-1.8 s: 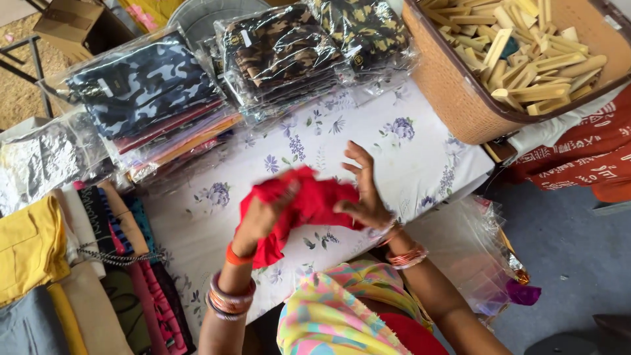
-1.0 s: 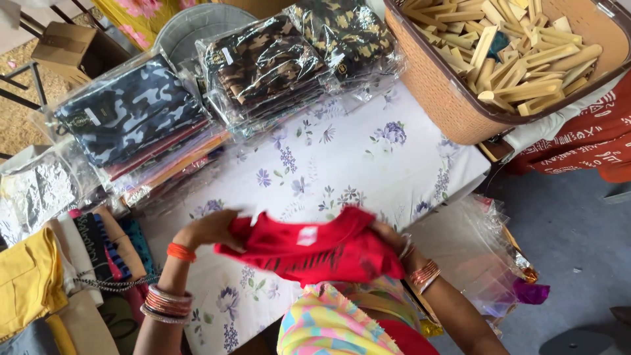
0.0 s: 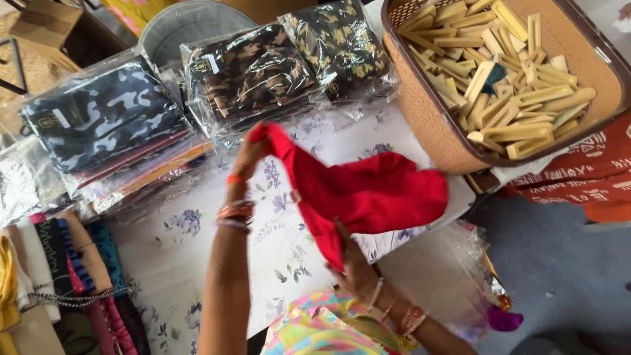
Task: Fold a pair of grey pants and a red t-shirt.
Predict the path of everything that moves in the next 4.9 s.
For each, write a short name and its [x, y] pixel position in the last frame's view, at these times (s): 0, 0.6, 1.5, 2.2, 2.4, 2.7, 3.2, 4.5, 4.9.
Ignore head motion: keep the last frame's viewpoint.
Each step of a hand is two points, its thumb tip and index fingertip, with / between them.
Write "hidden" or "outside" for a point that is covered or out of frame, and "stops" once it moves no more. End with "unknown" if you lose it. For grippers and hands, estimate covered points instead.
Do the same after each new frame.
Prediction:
red t-shirt: [350, 194] [300, 220] [296, 220] [296, 203] [288, 195] [287, 202] [291, 200] [287, 205] [292, 200]
left hand: [270, 136]/[273, 127] [186, 218]/[189, 203] [226, 194]/[211, 182] [212, 181]/[196, 173] [203, 196]/[182, 184] [229, 259]/[207, 269] [228, 289]/[221, 297] [243, 245]/[220, 242] [230, 239]/[210, 236]
right hand: [331, 264]/[330, 243] [270, 333]/[257, 322] [351, 155]/[355, 131] [345, 117]/[358, 105] [351, 125]/[358, 109] [387, 172]/[397, 160] [390, 203]/[400, 201] [370, 190]/[376, 174] [409, 212]/[418, 195]

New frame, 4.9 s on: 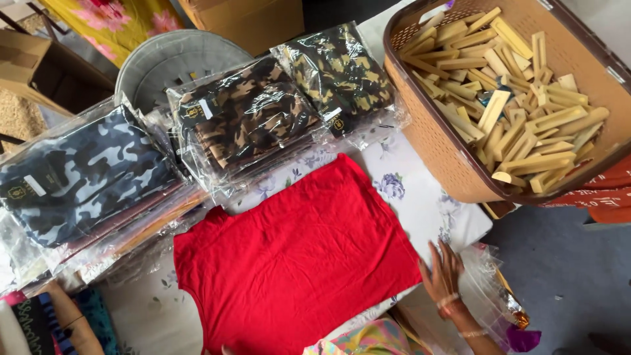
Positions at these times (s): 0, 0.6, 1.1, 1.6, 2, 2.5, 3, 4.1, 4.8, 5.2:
red t-shirt: [294, 258] [299, 251] [293, 238] [277, 221] [277, 221] [277, 221] [277, 221] [279, 263] [288, 264] [288, 264]
left hand: [233, 316]/[210, 317] [210, 243]/[173, 232] [192, 239]/[186, 244] [218, 238]/[196, 233] [236, 248]/[212, 241] [304, 272]/[290, 252] [258, 317]/[236, 310] outside [254, 334]/[226, 331] [283, 312]/[260, 300]
right hand: [420, 263]/[428, 243] [342, 159]/[344, 151] [350, 144]/[349, 146] [347, 160]/[354, 147] [353, 184]/[356, 165] [312, 274]/[307, 247] [379, 248]/[399, 229] [407, 263]/[413, 242] [388, 261]/[401, 237] [326, 289]/[326, 259]

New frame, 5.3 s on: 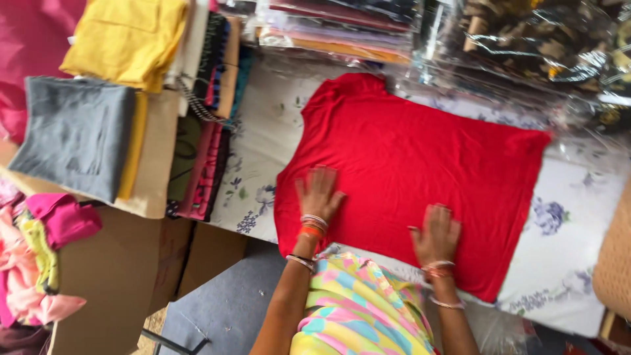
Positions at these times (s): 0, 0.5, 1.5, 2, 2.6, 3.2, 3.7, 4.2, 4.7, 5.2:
left hand: [338, 193]/[326, 171] [345, 170]/[334, 147] [302, 104]/[300, 97] [364, 138]/[357, 112] [368, 128]/[352, 104] [378, 136]/[369, 107] [341, 121]/[331, 99] [383, 140]/[375, 117] [325, 144]/[313, 125] [377, 189]/[373, 164]
right hand: [416, 226]/[438, 206] [428, 220]/[454, 202] [502, 168]/[531, 152] [423, 170]/[439, 147] [487, 161]/[514, 147] [482, 155]/[505, 138] [499, 160]/[529, 144] [453, 159]/[480, 141] [518, 209]/[555, 203] [395, 198]/[410, 180]

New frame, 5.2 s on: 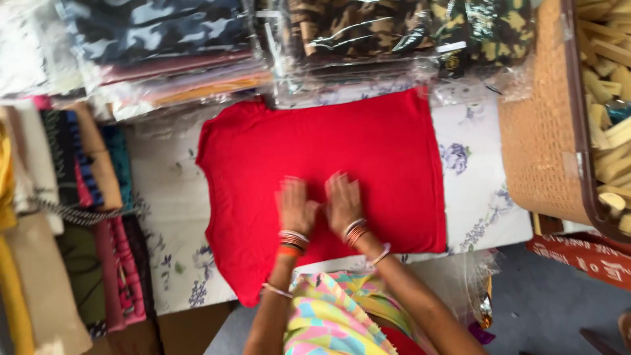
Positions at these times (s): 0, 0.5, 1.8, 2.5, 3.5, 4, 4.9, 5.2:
left hand: [312, 204]/[297, 183] [256, 233]/[237, 218] [272, 226]/[247, 211] [251, 215]/[231, 200] [251, 173]/[234, 157] [303, 152]/[293, 130] [239, 195]/[218, 177] [258, 280]/[233, 281]
right hand: [333, 204]/[337, 182] [450, 217]/[479, 202] [380, 212]/[398, 191] [425, 169]/[450, 150] [424, 124]/[445, 103] [323, 160]/[315, 137] [395, 182]/[400, 157] [400, 260]/[404, 233]

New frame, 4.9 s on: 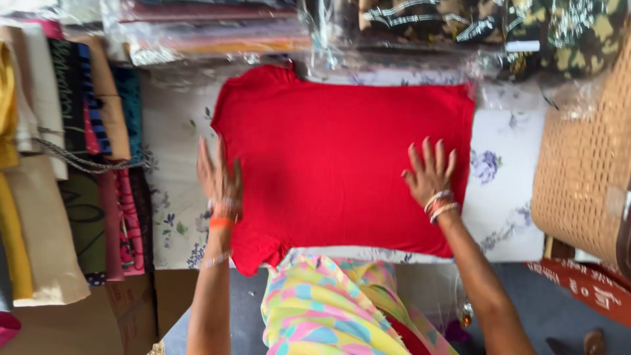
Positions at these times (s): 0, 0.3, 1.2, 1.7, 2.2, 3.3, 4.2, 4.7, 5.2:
red t-shirt: [343, 166] [343, 166] [338, 172] [338, 160] [346, 152] [345, 155] [348, 166] stops
left hand: [237, 161]/[216, 138] [247, 250]/[220, 248] [214, 233]/[201, 227] [219, 195]/[220, 189] [200, 182]/[199, 174] [209, 202]/[209, 200] [317, 214]/[311, 187] [254, 212]/[233, 195] [234, 210]/[214, 196]
right hand: [404, 171]/[414, 145] [394, 248]/[403, 222] [422, 246]/[423, 224] [459, 219]/[449, 205] [458, 182]/[457, 187] [461, 203]/[460, 202] [350, 215]/[355, 187] [436, 197]/[463, 178] [414, 202]/[436, 182]

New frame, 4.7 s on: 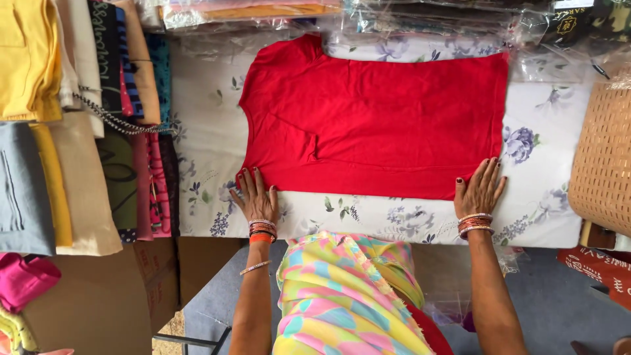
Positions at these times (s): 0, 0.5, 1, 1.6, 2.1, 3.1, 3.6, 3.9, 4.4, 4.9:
red t-shirt: [375, 126] [375, 126] [375, 126] [362, 124] [370, 128] [370, 130] [366, 131] [368, 129] [363, 132] [363, 132]
left hand: [273, 187]/[253, 169] [253, 185]/[235, 170] [260, 185]/[245, 167] [257, 186]/[242, 168] [302, 182]/[280, 161] [251, 169]/[266, 165] [225, 181]/[243, 176] [242, 169]/[232, 165] [293, 175]/[282, 150] [281, 77]/[270, 53]
right hand: [459, 177]/[488, 158] [435, 181]/[459, 163] [466, 190]/[487, 187] [473, 187]/[484, 188] [432, 184]/[456, 163] [297, 149]/[299, 128] [289, 168]/[285, 169] [296, 180]/[285, 169] [367, 187]/[367, 159] [453, 97]/[454, 74]

